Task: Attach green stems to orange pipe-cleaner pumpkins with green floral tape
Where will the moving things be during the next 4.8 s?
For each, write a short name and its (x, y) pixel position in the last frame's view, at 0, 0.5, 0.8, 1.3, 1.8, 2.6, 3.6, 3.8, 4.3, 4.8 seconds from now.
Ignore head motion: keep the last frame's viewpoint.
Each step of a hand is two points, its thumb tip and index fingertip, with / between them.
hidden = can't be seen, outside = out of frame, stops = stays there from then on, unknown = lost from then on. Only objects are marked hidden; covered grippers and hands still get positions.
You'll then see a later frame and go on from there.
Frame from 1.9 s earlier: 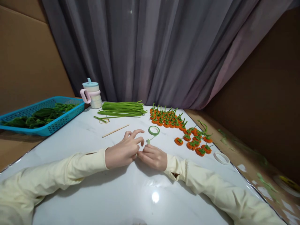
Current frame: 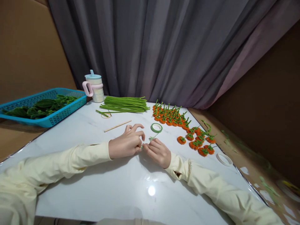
left hand: (140, 149)/(136, 152) (138, 143)/(140, 148) (136, 146)/(137, 151) (139, 145)/(137, 149) (136, 151)/(133, 153) (135, 148)/(134, 154) (139, 149)/(133, 153) (141, 151)/(132, 153) (139, 144)/(137, 146) (137, 147)/(134, 152)

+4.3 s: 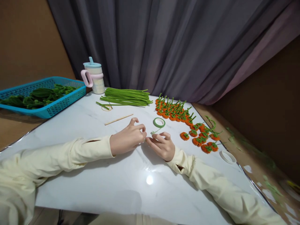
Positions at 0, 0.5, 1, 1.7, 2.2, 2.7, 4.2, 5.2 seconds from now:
left hand: (141, 139)/(139, 141) (139, 142)/(137, 147) (142, 139)/(140, 142) (140, 139)/(141, 143) (147, 140)/(141, 143) (146, 139)/(143, 142) (143, 140)/(142, 143) (145, 137)/(141, 142)
right hand: (151, 141)/(146, 140) (149, 147)/(145, 147) (149, 140)/(146, 140) (149, 139)/(147, 139) (154, 138)/(149, 139) (149, 139)/(146, 138) (147, 140)/(146, 139) (153, 141)/(148, 143)

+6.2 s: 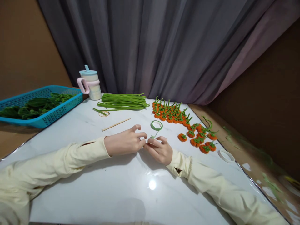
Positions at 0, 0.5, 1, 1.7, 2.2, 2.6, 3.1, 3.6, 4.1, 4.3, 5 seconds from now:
left hand: (142, 141)/(138, 145) (138, 147)/(135, 151) (140, 141)/(138, 147) (141, 141)/(138, 146) (132, 144)/(134, 150) (141, 150)/(137, 149) (137, 145)/(133, 149) (141, 144)/(138, 148) (141, 150)/(138, 150) (140, 149)/(138, 151) (141, 152)/(138, 153)
right hand: (149, 146)/(144, 146) (148, 151)/(144, 151) (148, 147)/(143, 147) (148, 147)/(144, 147) (148, 150)/(145, 150) (147, 148)/(143, 147) (148, 150)/(145, 151) (147, 148)/(144, 149) (146, 149)/(142, 149) (148, 151)/(142, 149) (144, 151)/(143, 151)

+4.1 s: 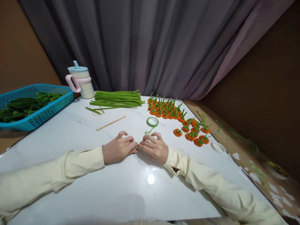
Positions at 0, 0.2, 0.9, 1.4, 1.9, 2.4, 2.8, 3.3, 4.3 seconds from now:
left hand: (138, 148)/(135, 147) (136, 147)/(135, 148) (138, 150)/(135, 150) (133, 148)/(136, 149) (138, 152)/(134, 154) (137, 152)/(132, 156) (137, 153)/(134, 154) (136, 151)/(134, 153) (133, 156)/(136, 157)
right hand: (142, 147)/(139, 146) (144, 148)/(138, 147) (140, 148)/(139, 148) (144, 149)/(139, 149) (144, 151)/(142, 152) (143, 152)/(145, 155) (143, 149)/(141, 149) (146, 149)/(139, 149) (143, 153)/(139, 152)

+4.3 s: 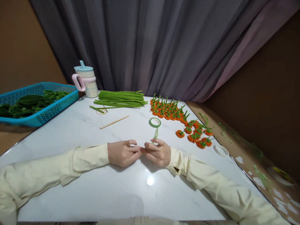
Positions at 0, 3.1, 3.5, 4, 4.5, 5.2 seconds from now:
orange pipe-cleaner pumpkin with green top: (143, 151) (129, 153) (134, 149) (137, 146) (143, 141) (142, 144)
left hand: (137, 155)/(138, 156) (135, 143)/(135, 144) (135, 136)/(133, 138) (136, 135)/(131, 136) (138, 130)/(128, 134) (136, 137)/(134, 142)
right hand: (145, 152)/(142, 152) (155, 162)/(151, 163) (137, 155)/(136, 141) (131, 153)/(127, 144) (138, 142)/(135, 135) (139, 143)/(133, 138)

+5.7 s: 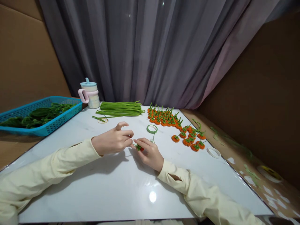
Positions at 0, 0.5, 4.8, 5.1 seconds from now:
orange pipe-cleaner pumpkin with green top: (140, 148) (138, 148) (199, 115) (199, 115)
left hand: (135, 143)/(127, 144) (134, 150)/(120, 147) (145, 138)/(141, 141) (163, 142)/(165, 135)

